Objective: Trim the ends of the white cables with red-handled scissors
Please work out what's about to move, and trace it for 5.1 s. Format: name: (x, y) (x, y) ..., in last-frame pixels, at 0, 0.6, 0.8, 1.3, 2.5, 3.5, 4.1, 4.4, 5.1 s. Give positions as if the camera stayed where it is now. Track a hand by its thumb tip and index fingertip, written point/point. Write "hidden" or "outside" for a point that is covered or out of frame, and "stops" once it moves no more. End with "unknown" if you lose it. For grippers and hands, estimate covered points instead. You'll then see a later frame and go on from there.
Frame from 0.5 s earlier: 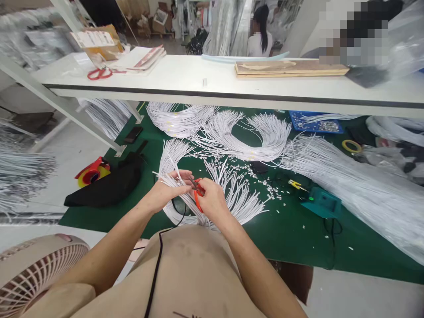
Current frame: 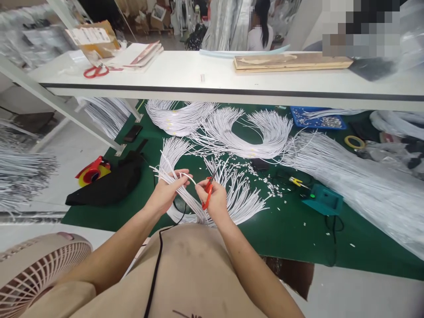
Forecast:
red-handled scissors: (208, 193) (213, 188) (209, 180) (201, 188) (213, 181) (212, 174) (212, 189) (208, 197) (217, 177)
left hand: (188, 177)/(189, 171) (192, 177)/(192, 173) (195, 182)/(193, 172) (192, 181)/(191, 178) (194, 184)/(195, 186) (191, 185)/(189, 173) (188, 178)/(188, 172) (189, 179)/(189, 173) (197, 184)/(196, 176)
right hand: (199, 187)/(197, 189) (201, 180)/(200, 181) (195, 173)/(194, 176) (199, 185)/(205, 191) (199, 179)/(194, 179) (207, 170)/(205, 165) (202, 186)/(202, 187) (204, 195)/(205, 197) (205, 172)/(201, 177)

